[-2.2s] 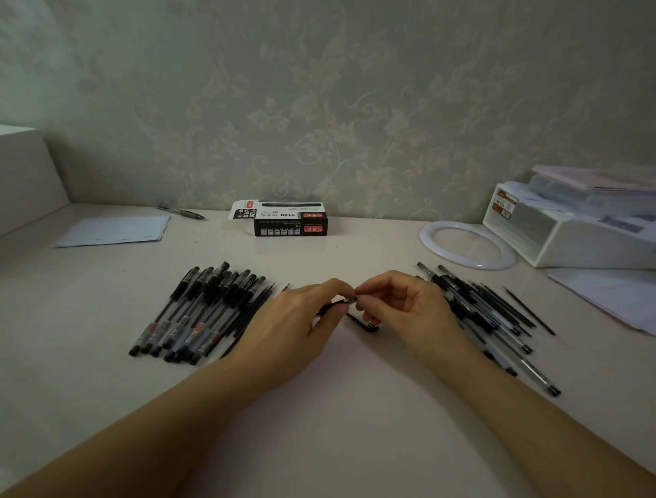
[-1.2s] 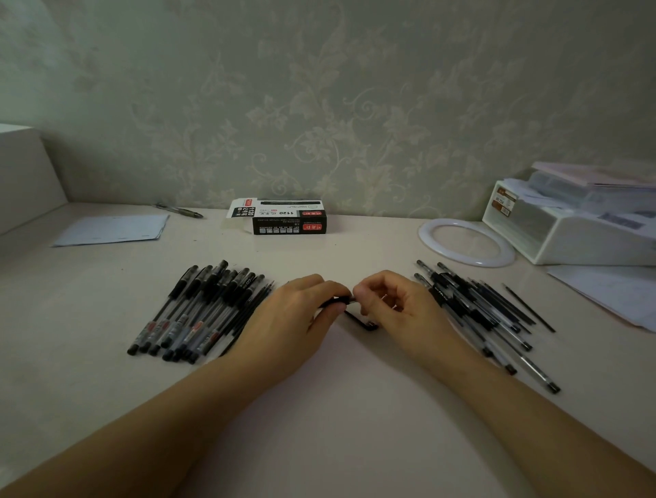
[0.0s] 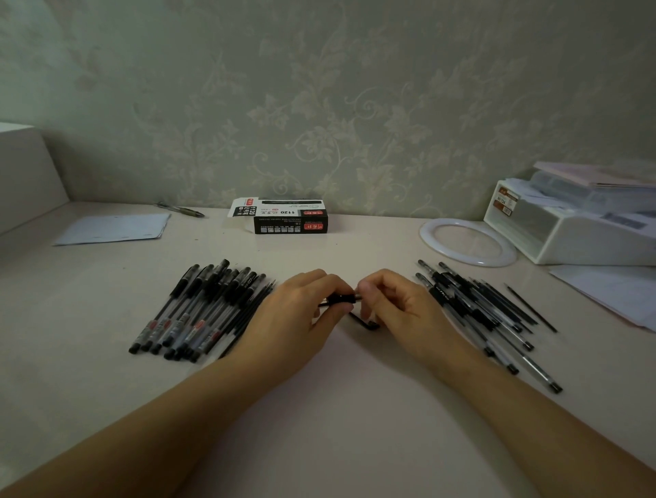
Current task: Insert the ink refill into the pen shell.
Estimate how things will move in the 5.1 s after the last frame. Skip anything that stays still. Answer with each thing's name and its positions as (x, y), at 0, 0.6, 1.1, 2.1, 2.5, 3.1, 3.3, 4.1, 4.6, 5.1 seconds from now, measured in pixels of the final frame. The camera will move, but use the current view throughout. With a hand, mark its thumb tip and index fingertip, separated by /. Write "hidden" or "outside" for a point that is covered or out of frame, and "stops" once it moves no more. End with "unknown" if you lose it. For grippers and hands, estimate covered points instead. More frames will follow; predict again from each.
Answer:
clear gel pen with black grip: (330, 301) (329, 302) (325, 297) (324, 305) (325, 308) (325, 308) (324, 310) (243, 268) hidden hidden
clear pen cap with black clip: (363, 321) (363, 321) (363, 321) (364, 300) (363, 306) (363, 308) (362, 310) hidden hidden hidden
left hand: (350, 303)/(353, 298) (349, 305)/(353, 302) (345, 299)/(347, 294) (340, 306)/(356, 291) (343, 311)/(352, 306) (344, 311)/(356, 305) (345, 313)/(355, 307) (235, 268)/(232, 259) (278, 273)/(283, 256) (330, 306)/(338, 304)
right hand: (360, 284)/(358, 306) (358, 293)/(358, 311) (367, 279)/(368, 295) (366, 297)/(358, 296) (359, 307)/(355, 306) (358, 310)/(355, 308) (358, 311)/(355, 309) (365, 300)/(358, 298) (383, 291)/(379, 286) (419, 291)/(425, 294)

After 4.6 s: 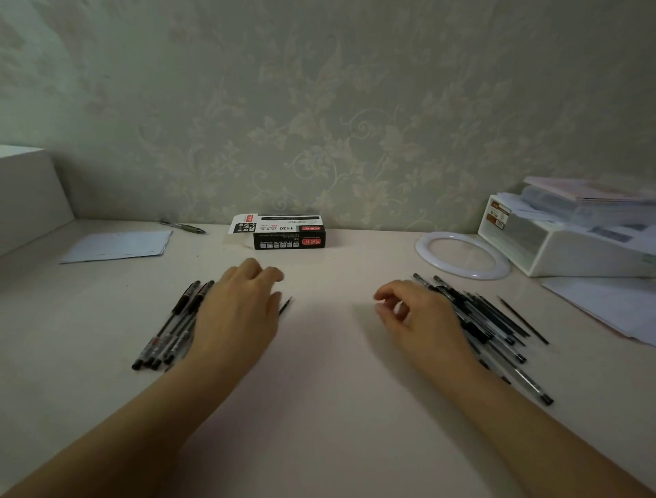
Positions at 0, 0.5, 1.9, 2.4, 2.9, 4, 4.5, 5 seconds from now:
clear gel pen with black grip: hidden (417, 307) (333, 331) (340, 320) (323, 313) (327, 321) (339, 318) (328, 324)
clear pen cap with black clip: hidden (402, 299) (353, 319) (357, 312) (369, 305) hidden hidden hidden
small silver pen tip cone: hidden hidden hidden hidden (339, 306) (351, 320) stops
left hand: (277, 289)/(281, 272) (327, 321)/(335, 319) (358, 331)/(323, 341) (353, 321)/(337, 332) (343, 312)/(320, 315) (346, 326)/(336, 320) (340, 309)/(338, 321) (348, 324)/(343, 325)
right hand: (378, 305)/(375, 301) (413, 305)/(420, 308) (343, 313)/(350, 328) (349, 307)/(352, 321) (372, 301)/(378, 300) (347, 313)/(349, 326) (347, 324)/(346, 311) (347, 317)/(346, 311)

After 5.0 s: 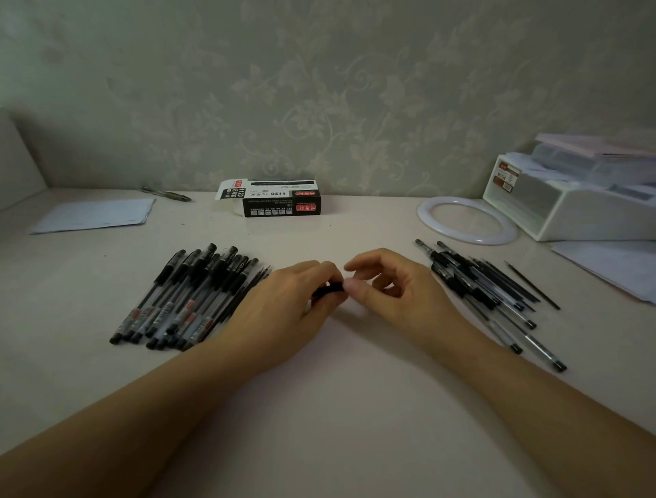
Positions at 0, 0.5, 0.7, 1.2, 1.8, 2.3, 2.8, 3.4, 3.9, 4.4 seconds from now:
clear gel pen with black grip: (324, 292) (326, 293) (324, 292) (328, 281) (323, 281) (327, 276) (289, 267) (282, 272) (326, 253) (328, 265)
small silver pen tip cone: (350, 284) (351, 288) (358, 283) (385, 264) hidden hidden (357, 297) stops
thin black ink refill: hidden hidden hidden (346, 273) (345, 272) (356, 259) (447, 251) (428, 277) (417, 296) (396, 330)
thin black ink refill: hidden hidden hidden hidden hidden hidden (293, 283) (292, 277) (353, 251) (357, 258)
left hand: (346, 292)/(341, 293) (348, 293)/(346, 293) (346, 292)/(344, 292) (339, 280)/(358, 268) (338, 280)/(356, 265) (344, 277)/(362, 246) (304, 275)/(292, 257) (287, 270)/(271, 271) (341, 253)/(317, 255) (349, 267)/(333, 263)
right hand: (345, 283)/(344, 277) (348, 282)/(347, 290) (344, 287)/(346, 271) (371, 269)/(373, 262) (354, 289)/(352, 284) (358, 263)/(344, 263) (432, 243)/(433, 249) (419, 267)/(420, 257) (353, 276)/(350, 264) (359, 264)/(349, 265)

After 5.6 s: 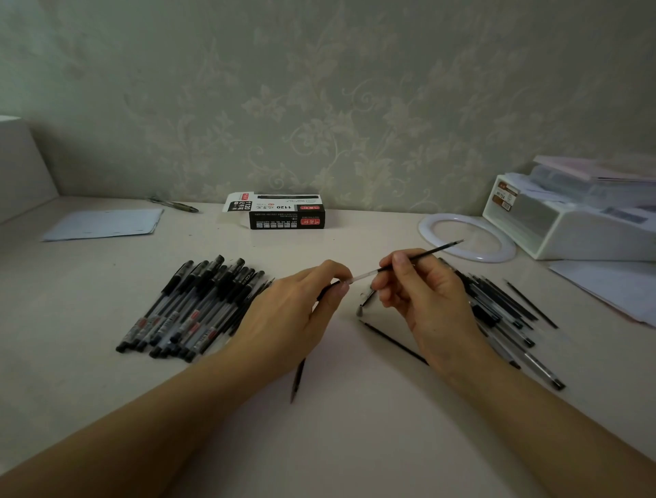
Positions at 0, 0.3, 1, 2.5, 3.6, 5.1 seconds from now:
small silver pen tip cone: (360, 312) (360, 312) (360, 312) (360, 312) (357, 290) (358, 296)
thin black ink refill: (406, 262) (404, 262) (406, 260) (362, 261) hidden hidden
thin black ink refill: (300, 370) (313, 362) stops
left hand: (346, 284)/(349, 282) (348, 283)/(353, 281) (347, 286)/(353, 285) (341, 276)/(344, 275) (349, 296)/(353, 294) (347, 300)/(355, 292)
right hand: (395, 256)/(378, 267) (394, 256)/(378, 267) (394, 255)/(379, 267) (378, 268)/(370, 281) (354, 294)/(352, 285) (357, 284)/(362, 313)

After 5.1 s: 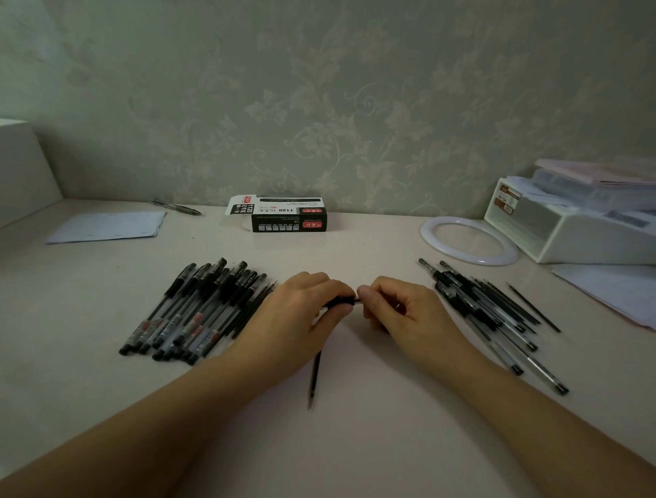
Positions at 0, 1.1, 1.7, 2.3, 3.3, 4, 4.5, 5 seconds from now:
clear gel pen with black grip: (334, 302) (320, 296) (325, 302) (324, 301) (235, 267) hidden hidden hidden
clear pen cap with black clip: hidden (386, 279) (368, 298) (367, 294) (241, 261) hidden hidden hidden
small silver pen tip cone: (361, 300) (347, 291) hidden hidden hidden hidden hidden hidden
clear gel pen with black grip: hidden hidden hidden hidden hidden (444, 288) (388, 295) (352, 292)
clear pen cap with black clip: hidden hidden hidden hidden hidden (432, 284) (411, 239) (389, 288)
left hand: (350, 303)/(357, 295) (336, 295)/(340, 292) (347, 305)/(348, 300) (349, 304)/(350, 299) (232, 265)/(227, 261) (351, 305)/(352, 295) (374, 287)/(374, 301) (349, 291)/(358, 284)
right hand: (360, 288)/(365, 316) (385, 284)/(378, 281) (356, 303)/(351, 300) (356, 300)/(353, 295) (426, 287)/(437, 284) (438, 284)/(454, 285) (404, 243)/(400, 262) (372, 290)/(376, 291)

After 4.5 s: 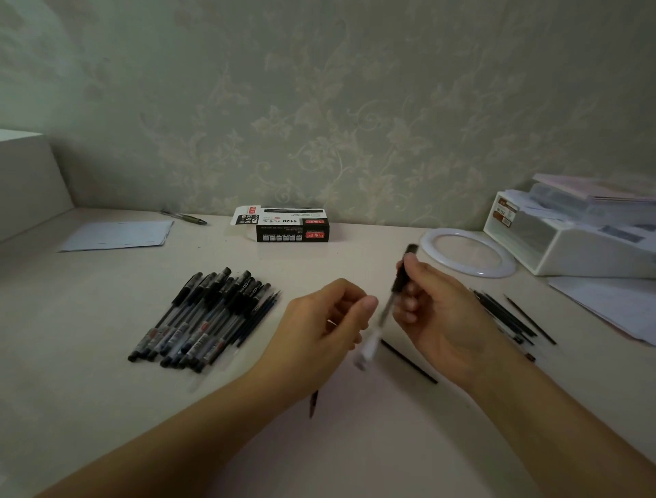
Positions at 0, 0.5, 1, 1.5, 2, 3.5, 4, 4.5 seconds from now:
thin black ink refill: (411, 363) (411, 363) (411, 363) (461, 349) (479, 342) stops
clear gel pen with black grip: (387, 307) (353, 303) (347, 301) (341, 305) (333, 305) (342, 306) stops
clear pen cap with black clip: (410, 254) (389, 300) (378, 295) (372, 301) (372, 299) (368, 336) stops
left hand: (374, 299)/(375, 313) (350, 303)/(359, 296) (355, 305)/(350, 307) (357, 308)/(348, 310) (357, 306)/(324, 315) (352, 307)/(350, 308) (352, 308)/(352, 307) (351, 305)/(356, 299)
right hand: (403, 257)/(400, 276) (372, 302)/(376, 302) (357, 299)/(357, 298) (356, 304)/(355, 303) (358, 299)/(356, 300) (354, 309)/(352, 302) (357, 300)/(356, 308) (358, 301)/(358, 308)

